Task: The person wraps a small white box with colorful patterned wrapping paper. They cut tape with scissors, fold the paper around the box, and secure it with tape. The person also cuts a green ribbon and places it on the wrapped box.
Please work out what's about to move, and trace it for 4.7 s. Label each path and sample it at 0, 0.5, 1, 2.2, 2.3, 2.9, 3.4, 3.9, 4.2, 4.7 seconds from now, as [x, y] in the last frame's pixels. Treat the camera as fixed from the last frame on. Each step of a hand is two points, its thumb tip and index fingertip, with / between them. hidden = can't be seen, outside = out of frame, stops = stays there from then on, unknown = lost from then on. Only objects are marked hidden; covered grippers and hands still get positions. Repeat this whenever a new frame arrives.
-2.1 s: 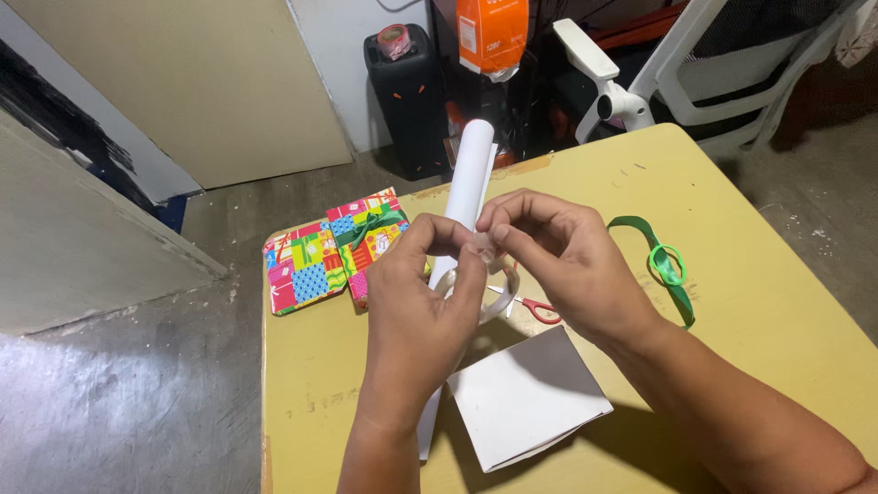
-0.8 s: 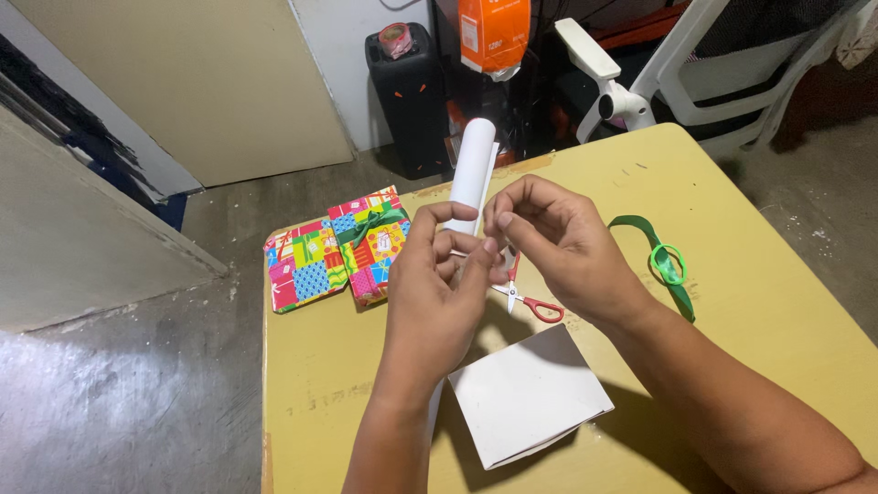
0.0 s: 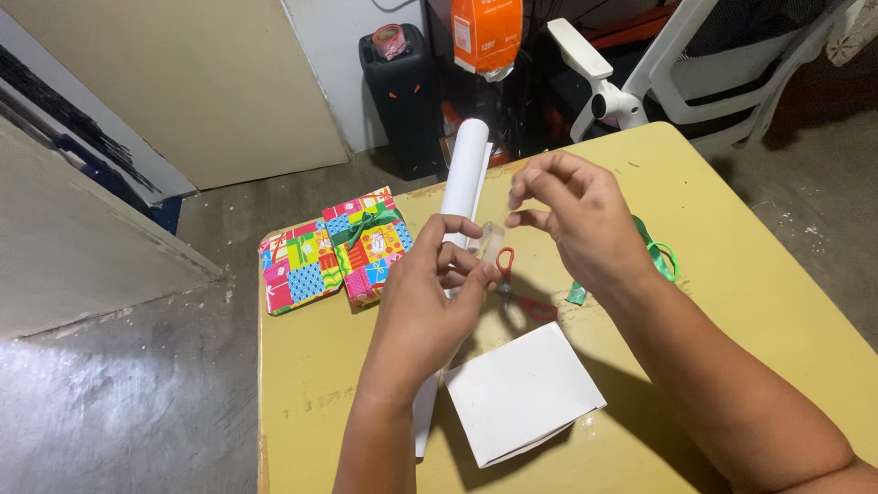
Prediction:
clear tape roll: [486, 251] [472, 275] [478, 311] [492, 322] [495, 324] [505, 319] [509, 320] [518, 309] [547, 265] [535, 283]
red-handled scissors: [516, 290] [516, 290] [516, 290] [562, 307] [564, 305] [580, 295] [567, 295] [563, 274] [588, 241] [598, 270]
left hand: [492, 267]/[478, 235] [483, 259]/[494, 255] [483, 251]/[492, 232] [510, 285]/[514, 262] [512, 287]/[522, 266] [515, 286]/[518, 250] [518, 291]/[524, 249] [525, 264]/[530, 229] [559, 224]/[584, 187] [550, 238]/[563, 201]
right hand: [534, 175]/[524, 183] [505, 211]/[496, 211] [537, 318]/[502, 275] [576, 321]/[557, 302] [575, 317]/[559, 299] [581, 307]/[574, 294] [572, 303]/[569, 291] [560, 283]/[568, 272] [587, 256]/[596, 244] [598, 242]/[603, 215]

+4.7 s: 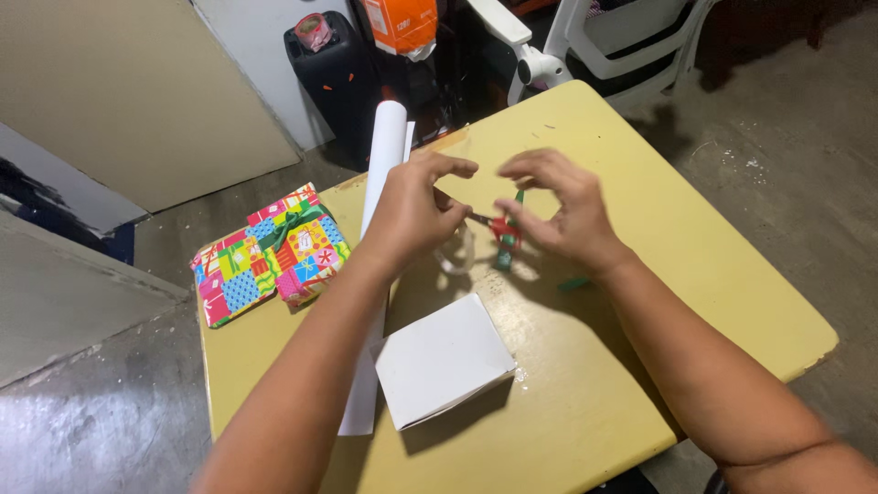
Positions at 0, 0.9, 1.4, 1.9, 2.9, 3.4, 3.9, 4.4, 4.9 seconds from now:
clear tape roll: [456, 251] [470, 261] stops
red-handled scissors: [499, 228] [522, 258] stops
small white box: [446, 361] [446, 361] [446, 361] [446, 361] [446, 361] [442, 358] [455, 343] [463, 341] [463, 339]
left hand: [463, 206]/[470, 168] [451, 199]/[463, 175] [408, 333]/[451, 284] [355, 381]/[364, 344] [460, 419]/[370, 348] [435, 416]/[376, 366] [476, 386]/[427, 313] [489, 382]/[455, 320] [493, 383]/[492, 343]
right hand: [503, 202]/[503, 175] [512, 217]/[515, 215] [466, 273]/[472, 303] [557, 350]/[544, 357] [533, 356]/[535, 350] [522, 356]/[522, 336] [521, 355]/[526, 331] [515, 356]/[512, 369] [515, 346]/[518, 368]

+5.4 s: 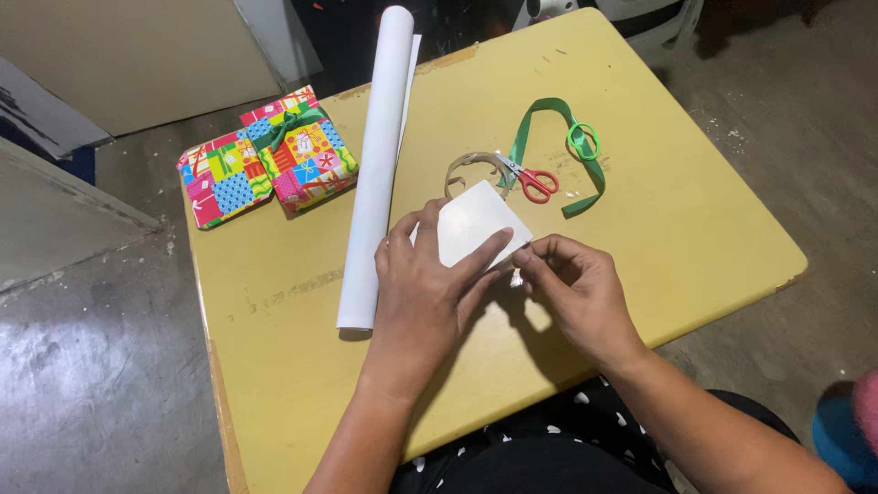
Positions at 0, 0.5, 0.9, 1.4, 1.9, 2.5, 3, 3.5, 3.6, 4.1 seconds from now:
clear tape roll: [476, 178] [476, 178] [476, 178] [476, 178] [492, 165] [478, 165] [474, 172] stops
red-handled scissors: [528, 180] [528, 180] [528, 180] [524, 175] [529, 165] [530, 149] [527, 144] [502, 130] [503, 132] [507, 136]
small white box: [471, 239] [469, 238] [467, 236] [453, 252] stops
left hand: [500, 277]/[509, 234] [518, 264]/[496, 237] [520, 245]/[497, 221] [491, 159]/[470, 143] [509, 165]/[487, 140] [486, 139]/[483, 137] [476, 130]/[472, 131] [466, 136]/[465, 142] [467, 134]/[464, 139] [459, 130]/[461, 136]
right hand: [522, 260]/[516, 268] [524, 262]/[524, 280] [533, 264]/[533, 278] [543, 184]/[552, 175] [539, 176]/[551, 172] [538, 167]/[548, 158] [517, 151]/[512, 141] [492, 152]/[497, 136] [494, 151]/[498, 136] [495, 160]/[498, 140]

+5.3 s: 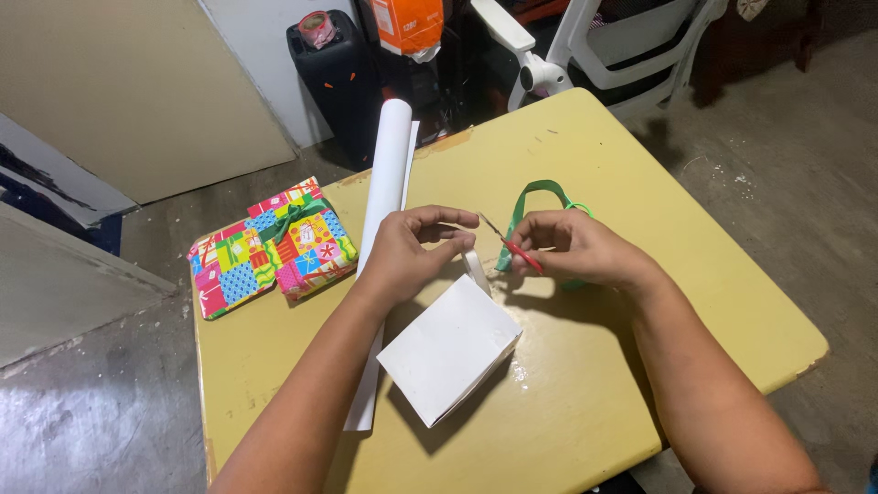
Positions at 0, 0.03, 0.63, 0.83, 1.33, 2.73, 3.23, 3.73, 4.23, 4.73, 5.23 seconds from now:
clear tape roll: [475, 270] [474, 271] [474, 271] [469, 255] [476, 248] [478, 267] [477, 263] [480, 268] [490, 256] [473, 264] [473, 264]
red-handled scissors: [513, 248] [513, 249] [518, 258] [508, 230] [498, 243] [513, 247] [516, 242] [514, 247] [513, 235] [522, 246] [521, 252]
left hand: [470, 241]/[473, 223] [470, 242]/[473, 224] [473, 244]/[478, 222] [469, 220]/[470, 196] [462, 210]/[466, 188] [476, 243]/[490, 202] [471, 238]/[483, 188] [476, 241]/[485, 189] [482, 215]/[484, 172] [485, 230]/[479, 197] [476, 170]/[490, 176]
right hand: [522, 261]/[511, 253] [523, 264]/[513, 255] [530, 270]/[514, 263] [511, 244]/[501, 223] [494, 257]/[492, 235] [523, 257]/[519, 251] [529, 257]/[528, 247] [526, 260]/[525, 253] [520, 251]/[523, 235] [536, 221]/[534, 217] [536, 211]/[533, 190]

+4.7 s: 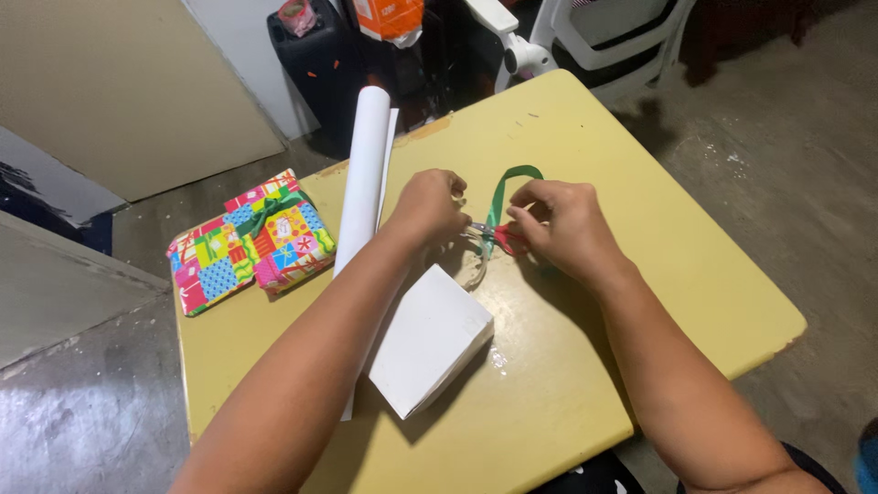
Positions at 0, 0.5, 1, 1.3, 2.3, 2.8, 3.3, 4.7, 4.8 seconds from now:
small white box: [431, 342] [431, 342] [431, 342] [431, 342] [421, 333] [423, 336] [418, 337] [436, 335] [439, 315]
left hand: [467, 221]/[461, 188] [449, 162]/[467, 167] [313, 305]/[414, 288] [328, 391]/[306, 331] [422, 396]/[328, 311] [424, 403]/[335, 314] [444, 407]/[397, 356] [438, 390]/[344, 315] [437, 369]/[349, 288]
right hand: [515, 211]/[514, 207] [512, 201]/[508, 180] [417, 311]/[420, 306] [439, 422]/[436, 410] [417, 400]/[411, 379] [411, 404]/[405, 370] [430, 321]/[425, 306] [474, 369]/[451, 266] [478, 347]/[457, 245]

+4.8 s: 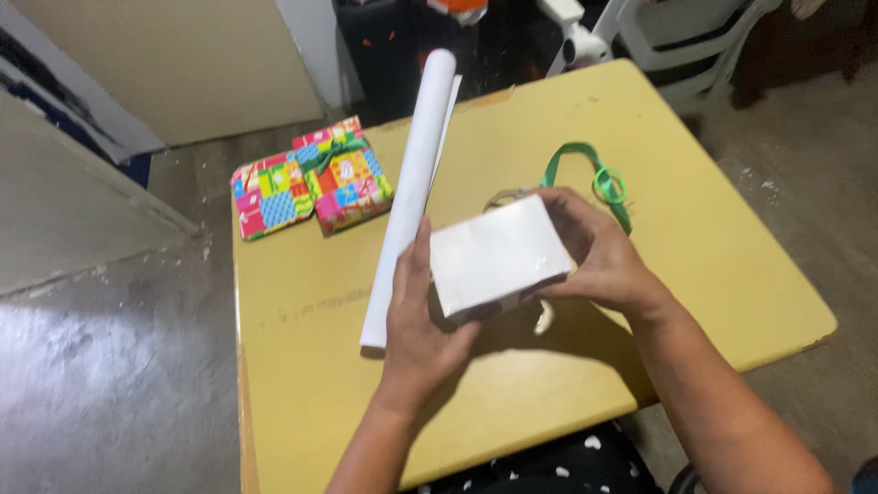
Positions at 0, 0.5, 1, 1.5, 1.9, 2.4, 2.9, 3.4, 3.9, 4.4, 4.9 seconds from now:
small white box: [498, 259] [593, 87] [593, 104] [593, 104] [593, 104] [593, 104] [593, 104] [593, 104] [593, 104] [612, 75] [492, 291]
wrapping paper with white back and colorful pattern: [407, 206] [421, 172] [428, 195] [466, 268] [451, 278] [454, 314] [472, 321] [474, 301] [465, 297] [461, 288] [431, 297]
left hand: [487, 310]/[421, 217] [442, 192]/[405, 146] [441, 191]/[406, 155] [454, 270]/[462, 255] [385, 289]/[386, 283] [340, 330]/[317, 315] [526, 378]/[506, 333] [475, 359]/[457, 295] [537, 388]/[515, 303] [529, 388]/[514, 305] [522, 379]/[508, 359]
right hand: [531, 295]/[522, 198] [578, 104]/[651, 54] [603, 118]/[682, 65] [474, 243]/[453, 239] [520, 245]/[500, 249] [562, 242]/[552, 252] [542, 256]/[553, 266] [569, 235]/[569, 231] [567, 130]/[672, 56] [596, 100]/[675, 28] [514, 327]/[519, 228]

